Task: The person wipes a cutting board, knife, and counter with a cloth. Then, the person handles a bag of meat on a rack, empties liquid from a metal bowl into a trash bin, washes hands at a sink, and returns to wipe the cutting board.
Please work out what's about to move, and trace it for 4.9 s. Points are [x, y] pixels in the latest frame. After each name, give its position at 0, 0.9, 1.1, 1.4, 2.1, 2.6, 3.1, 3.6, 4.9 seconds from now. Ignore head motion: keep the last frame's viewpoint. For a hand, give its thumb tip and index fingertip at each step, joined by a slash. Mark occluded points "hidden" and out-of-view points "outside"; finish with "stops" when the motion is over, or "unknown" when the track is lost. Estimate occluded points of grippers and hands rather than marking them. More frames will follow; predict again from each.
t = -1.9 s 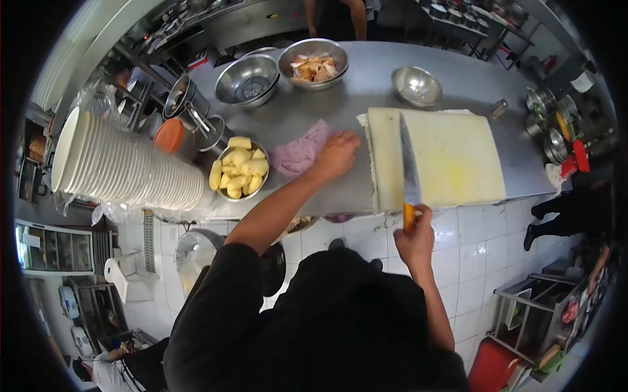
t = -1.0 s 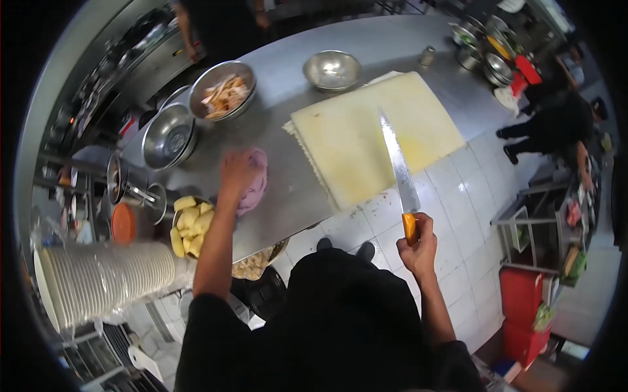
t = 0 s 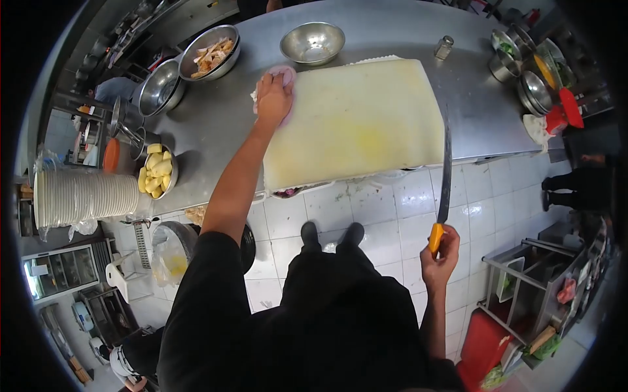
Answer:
pink cloth: [279, 86] [391, 131] [373, 108] [369, 109] [401, 146] [422, 77] [373, 121] [280, 167] [187, 179]
chef's knife with orange handle: [444, 191] [490, 177] [481, 188] [478, 210] [489, 185] [482, 204] [478, 195] [411, 132] [226, 141]
left hand: [291, 83]/[283, 71] [400, 104]/[394, 104] [382, 88]/[361, 62] [381, 91]/[380, 70] [418, 162]/[425, 158] [426, 82]/[426, 73] [371, 118]/[371, 108] [254, 154]/[263, 143] [173, 179]/[189, 172]
right hand: [428, 248]/[443, 226] [458, 234]/[479, 212] [454, 241]/[474, 220] [451, 259]/[469, 242] [459, 237]/[478, 217] [454, 253]/[473, 235] [452, 251]/[469, 231] [409, 207]/[419, 178] [247, 193]/[243, 168]

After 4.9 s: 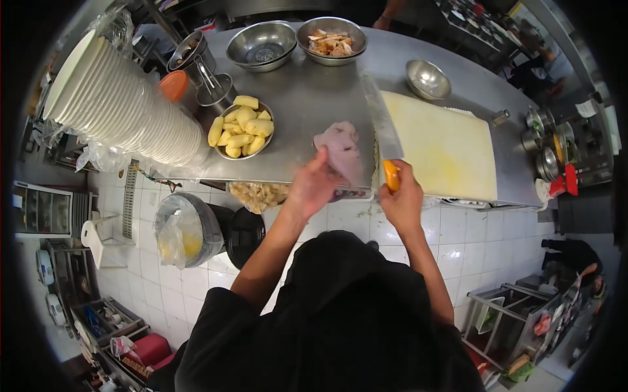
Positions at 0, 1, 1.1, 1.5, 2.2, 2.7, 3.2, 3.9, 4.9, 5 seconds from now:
pink cloth: [341, 150] [343, 150] [341, 148] [390, 118] [409, 113] [471, 157] [406, 173] [401, 119] [466, 133] [462, 129]
chef's knife with orange handle: [384, 132] [376, 199] [384, 207] [475, 213] [492, 242] [501, 244] [504, 202] [512, 233] [506, 272] [502, 279]
left hand: [325, 143]/[343, 144] [350, 136]/[352, 135] [338, 132]/[340, 130] [408, 86]/[407, 88] [437, 120]/[431, 110] [487, 172]/[488, 161] [408, 186]/[418, 174] [420, 125]/[417, 116] [471, 123]/[479, 121] [463, 121]/[471, 118]
right hand: [386, 185]/[395, 162] [393, 250]/[397, 235] [408, 261]/[412, 245] [467, 263]/[478, 254] [487, 277]/[496, 269] [492, 274]/[501, 267] [499, 242]/[507, 233] [502, 267]/[511, 261] [481, 293]/[494, 292] [478, 299]/[491, 299]

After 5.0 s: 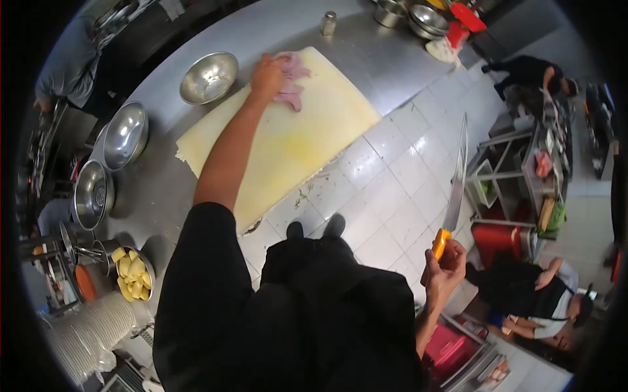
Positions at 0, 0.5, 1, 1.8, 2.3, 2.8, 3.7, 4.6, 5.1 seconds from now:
pink cloth: [289, 78] [302, 128] [201, 214] [175, 232] [175, 232] [175, 232] [175, 232] [179, 226] [214, 176]
chef's knife with orange handle: [454, 198] [418, 160] [343, 139] [266, 140] [266, 140] [266, 140] [266, 140] [263, 133] [274, 132]
small steel bowl: [209, 78] [209, 78] [209, 78] [209, 78] [247, 45] [431, 14] [428, 20] stops
left hand: [280, 72]/[288, 59] [302, 140]/[307, 129] [196, 226]/[187, 207] [182, 266]/[170, 262] [184, 253]/[173, 248] [213, 260]/[200, 258] [185, 250]/[169, 241] [180, 236]/[164, 224] [210, 182]/[197, 168]
right hand: [430, 251]/[448, 240] [420, 219]/[430, 203] [389, 185]/[387, 168] [234, 70]/[241, 73] [280, 46]/[280, 50] [434, 32]/[434, 34] [203, 232]/[184, 227] [277, 154]/[261, 141] [320, 155]/[319, 144]

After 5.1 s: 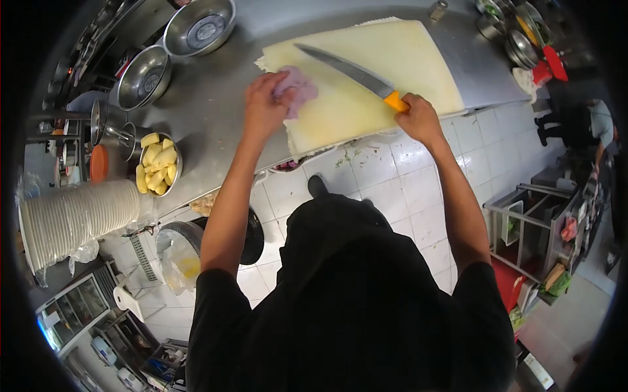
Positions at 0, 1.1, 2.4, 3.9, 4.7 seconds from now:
pink cloth: [294, 90] [389, 94] [465, 139] [318, 61] [316, 58]
chef's knife with orange handle: [361, 78] [481, 211] [500, 178] [413, 97] [439, 124]
left hand: [290, 93]/[283, 75] [388, 101]/[389, 87] [461, 129]/[461, 119] [284, 47]/[308, 38] [319, 48]/[308, 30]
right hand: [404, 113]/[405, 104] [468, 245]/[468, 244] [478, 220]/[479, 218] [416, 160]/[430, 149] [428, 178]/[438, 171]

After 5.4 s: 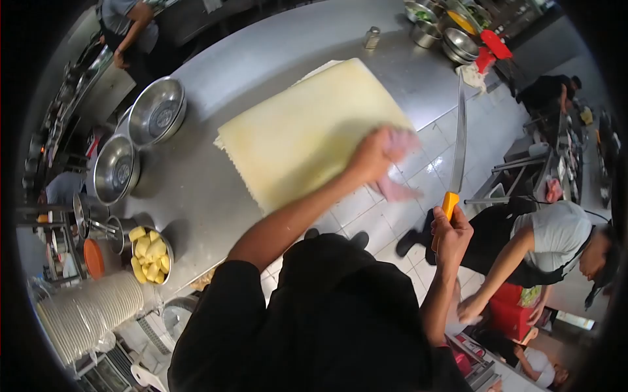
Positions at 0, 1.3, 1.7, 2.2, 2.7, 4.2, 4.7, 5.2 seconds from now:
pink cloth: [394, 159] [288, 154] [191, 171] [196, 194] [199, 189] stops
chef's knife with orange handle: [458, 162] [295, 161] [298, 182] [326, 126] [333, 132] stops
white rag: [472, 76] [472, 76] [472, 76] [472, 76] [472, 76] [388, 76] [420, 86] [350, 7]
left hand: [400, 152]/[393, 137] [295, 161]/[286, 155] [185, 173]/[175, 175] [237, 169]/[221, 153] [403, 133]/[396, 118] [416, 183]/[408, 179] [384, 188]/[378, 187] [420, 225]/[415, 230]
right hand: [436, 209]/[438, 204] [320, 189]/[321, 172] [346, 211]/[345, 191] [370, 134]/[367, 126] [470, 106]/[471, 103] [394, 83]/[383, 76] [427, 88]/[422, 78] [347, 3]/outside

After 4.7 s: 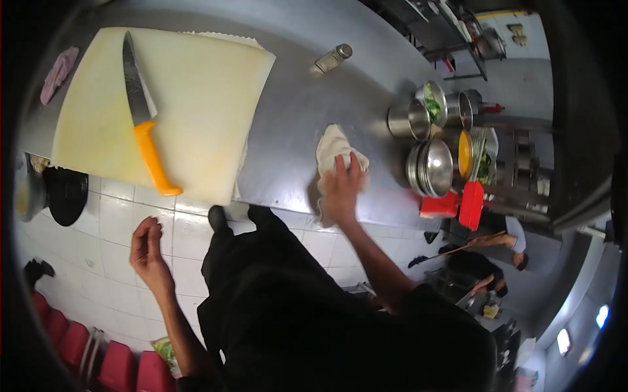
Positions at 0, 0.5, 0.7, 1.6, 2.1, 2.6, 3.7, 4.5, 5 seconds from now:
white rag: [339, 162] [387, 42] [370, 22] [255, 212] [366, 148] [363, 159] stops
clear plastic bag of meat: hidden hidden hidden hidden hidden hidden [567, 224] [567, 198] [566, 202]
left hand: [152, 228]/[151, 220] [205, 285]/[201, 284] [208, 289]/[202, 287] [192, 319]/[186, 315] [208, 307]/[199, 300] [389, 261]/[388, 253] [481, 236]/[483, 232] [545, 246]/[549, 245] [561, 224]/[568, 216]
right hand: [336, 171]/[344, 156] [386, 32]/[391, 29] [372, 15]/[372, 9] [261, 238]/[248, 232] [417, 253]/[430, 236] [417, 285]/[420, 276] [542, 242]/[545, 240] [561, 217]/[563, 213] [567, 214]/[566, 212]

